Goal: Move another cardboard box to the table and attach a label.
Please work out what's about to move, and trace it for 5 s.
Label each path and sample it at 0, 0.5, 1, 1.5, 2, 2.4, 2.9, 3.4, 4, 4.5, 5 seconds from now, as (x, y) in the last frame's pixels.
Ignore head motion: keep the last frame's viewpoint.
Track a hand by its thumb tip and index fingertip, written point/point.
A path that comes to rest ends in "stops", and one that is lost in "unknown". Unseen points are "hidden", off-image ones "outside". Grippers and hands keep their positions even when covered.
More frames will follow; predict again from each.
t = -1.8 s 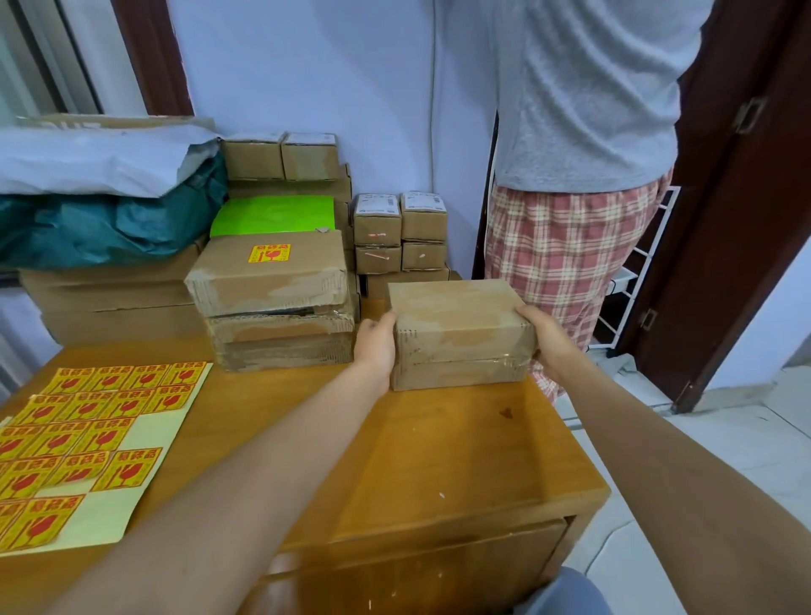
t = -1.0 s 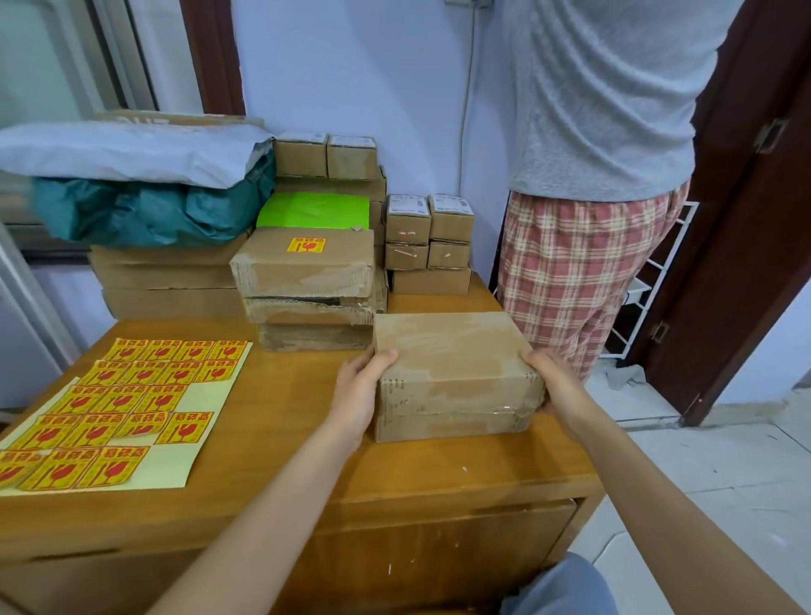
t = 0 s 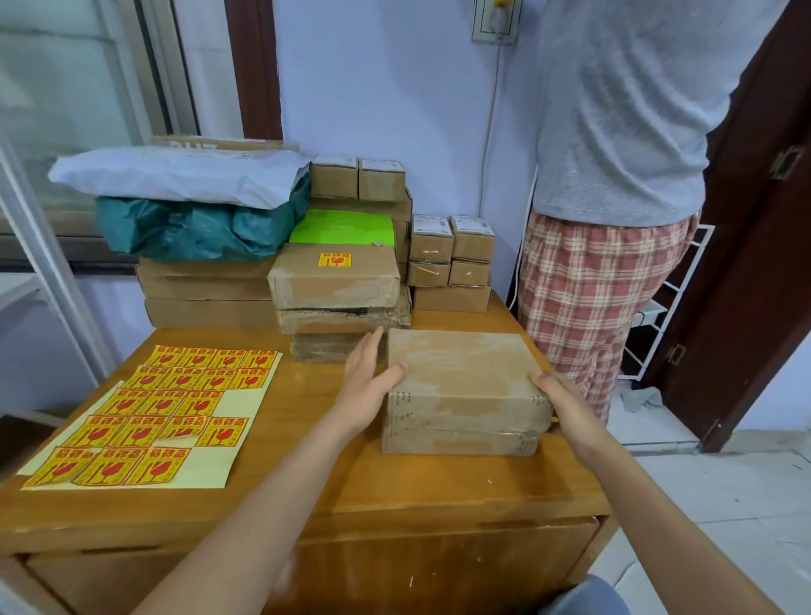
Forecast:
large taped cardboard box: (465, 389) (428, 396) (393, 390) stops
yellow and red fragile sticker: (181, 429) (181, 429) (181, 429) (181, 429) (181, 429) (181, 429) (181, 429) (181, 429) (176, 426) (177, 417) (181, 359)
left hand: (409, 360)/(386, 322) (366, 371)/(358, 342) (329, 367)/(326, 337) (330, 363)/(326, 335) (326, 359)/(324, 333) (300, 353)/(302, 349) (183, 409)/(190, 399) (170, 435)/(179, 417) (173, 438)/(169, 406) (175, 439)/(162, 395) (142, 358)/(177, 360)
right hand: (531, 369)/(523, 379) (494, 371)/(487, 387) (456, 362)/(456, 385) (463, 364)/(454, 380) (458, 362)/(455, 365) (438, 344)/(435, 326) (216, 435)/(212, 410) (190, 428)/(194, 407) (192, 424)/(192, 422) (192, 410)/(196, 409) (203, 349)/(210, 348)

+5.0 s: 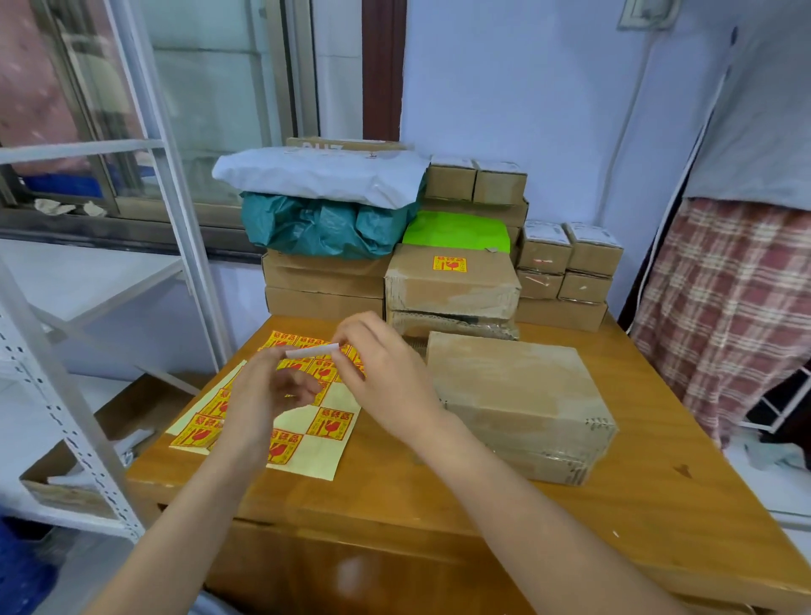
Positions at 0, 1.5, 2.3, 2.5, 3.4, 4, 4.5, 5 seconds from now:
yellow and red fragile sticker: (312, 351) (525, 364) (517, 368) (517, 368) (515, 367) stops
left hand: (276, 345)/(303, 350) (506, 344)/(512, 334) (504, 351)/(506, 340) (503, 350)/(505, 338) (517, 371)/(509, 326) (514, 367)/(507, 322) (513, 356)/(500, 321) (500, 356)/(496, 331)
right hand: (334, 344)/(337, 343) (527, 360)/(539, 368) (517, 367)/(526, 369) (517, 367)/(526, 369) (510, 372)/(513, 350) (517, 373)/(508, 340) (505, 355)/(502, 336) (541, 358)/(511, 337)

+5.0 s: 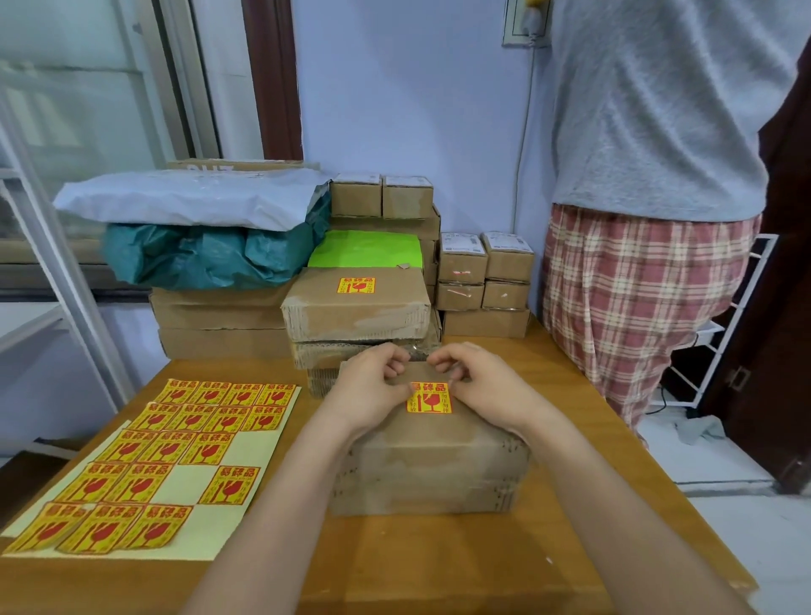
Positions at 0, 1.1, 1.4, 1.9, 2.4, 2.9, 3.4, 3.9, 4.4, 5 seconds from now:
large taped cardboard box: (427, 441) (427, 441) (427, 441) (427, 441) (427, 441) (459, 436) (463, 275) (389, 250) (380, 247) (380, 247)
yellow and red fragile sticker: (428, 398) (428, 398) (428, 397) (428, 397) (428, 397) (463, 391) (469, 228) (394, 205) stops
left hand: (414, 381)/(410, 353) (420, 403)/(414, 353) (410, 409)/(415, 358) (405, 408)/(418, 364) (325, 391)/(319, 367) (376, 444)/(361, 392) (383, 288)/(343, 233) (336, 254)/(309, 230) (314, 273)/(284, 255) (493, 387)/(482, 353)
right hand: (459, 377)/(426, 358) (432, 374)/(429, 337) (453, 372)/(431, 339) (443, 408)/(431, 348) (495, 389)/(509, 360) (539, 408)/(534, 384) (575, 252)/(553, 221) (437, 257)/(462, 216) (481, 264)/(494, 253) (516, 363)/(507, 364)

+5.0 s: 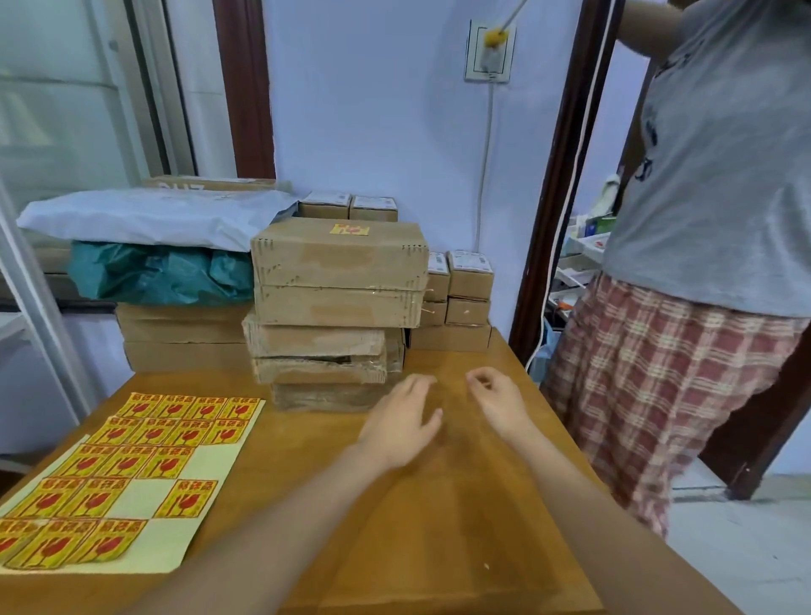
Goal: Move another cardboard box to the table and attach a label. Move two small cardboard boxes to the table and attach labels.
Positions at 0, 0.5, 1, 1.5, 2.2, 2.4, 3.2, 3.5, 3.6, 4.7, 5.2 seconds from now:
small cardboard box with shipping label: (436, 275) (436, 275) (436, 275) (431, 272) (454, 270) (467, 285) (478, 370) (470, 402) (466, 414) (325, 458) (327, 453)
small cardboard box with shipping label: (470, 274) (470, 274) (470, 274) (474, 273) (495, 271) (513, 283) (537, 371) (534, 409) (532, 420) (395, 456) (397, 446)
left hand: (443, 402)/(437, 369) (455, 332)/(434, 304) (440, 297)/(409, 278) (439, 286)/(399, 275) (445, 267)/(439, 282) (444, 270)/(446, 291) (462, 352)/(447, 346) (448, 375)/(438, 376) (443, 387)/(431, 386) (313, 438)/(305, 434) (316, 433)/(311, 426)
right hand: (469, 378)/(462, 379) (482, 344)/(479, 341) (488, 299)/(492, 292) (484, 272)/(502, 275) (515, 256)/(511, 269) (531, 269)/(532, 283) (555, 362)/(556, 361) (548, 403)/(553, 402) (547, 415)/(552, 413) (409, 459)/(420, 434) (408, 451)/(420, 424)

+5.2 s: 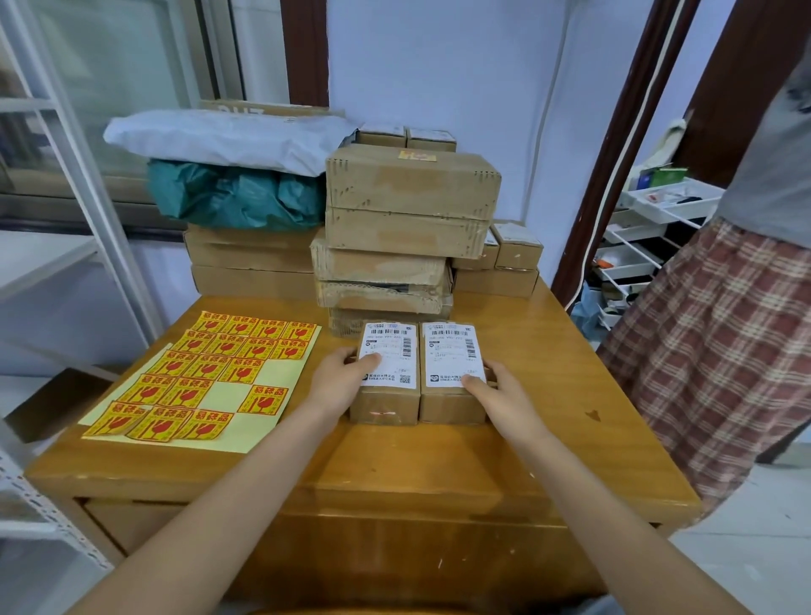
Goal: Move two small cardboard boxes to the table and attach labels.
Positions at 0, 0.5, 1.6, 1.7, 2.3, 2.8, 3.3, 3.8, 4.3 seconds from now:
yellow and red fragile sticker: (205, 425) (205, 425) (205, 425) (202, 426) (215, 396) (351, 353) (378, 345) (385, 348) (384, 350)
left hand: (376, 353)/(369, 348) (306, 365)/(306, 351) (170, 430)/(179, 420) (168, 429)/(178, 421) (154, 411)/(173, 398) (335, 324)/(347, 349) (363, 334)/(357, 327) (375, 338)/(365, 331) (373, 342)/(365, 336)
right hand: (463, 373)/(473, 352) (409, 356)/(406, 353) (207, 440)/(207, 425) (210, 432)/(214, 429) (234, 386)/(239, 390) (385, 342)/(395, 339) (400, 342)/(411, 332) (395, 341)/(404, 352) (392, 346)/(402, 353)

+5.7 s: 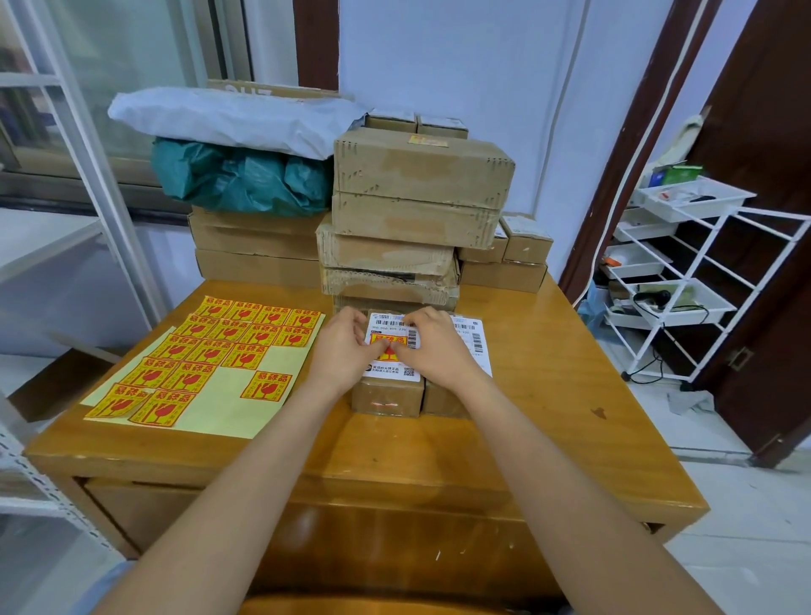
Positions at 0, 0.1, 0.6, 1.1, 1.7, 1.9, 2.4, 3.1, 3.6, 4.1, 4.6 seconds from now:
yellow and red fragile sticker: (119, 402) (119, 402) (119, 402) (119, 402) (119, 402) (119, 402) (119, 402) (103, 385) (262, 347) (427, 308) (458, 330)
left hand: (388, 338)/(368, 322) (387, 337)/(368, 322) (383, 333)/(369, 324) (377, 345)/(369, 325) (347, 343)/(355, 316) (285, 328)/(298, 312) (155, 393)/(125, 376) (74, 373)/(80, 374) (233, 343)/(230, 348) (418, 303)/(416, 309) (447, 317)/(436, 339)
right hand: (391, 338)/(403, 312) (391, 337)/(404, 312) (399, 331)/(405, 318) (394, 348)/(399, 316) (408, 330)/(402, 300) (349, 325)/(338, 316) (216, 385)/(205, 369) (168, 404)/(155, 388) (226, 322)/(237, 351) (425, 308)/(430, 325) (465, 328)/(471, 335)

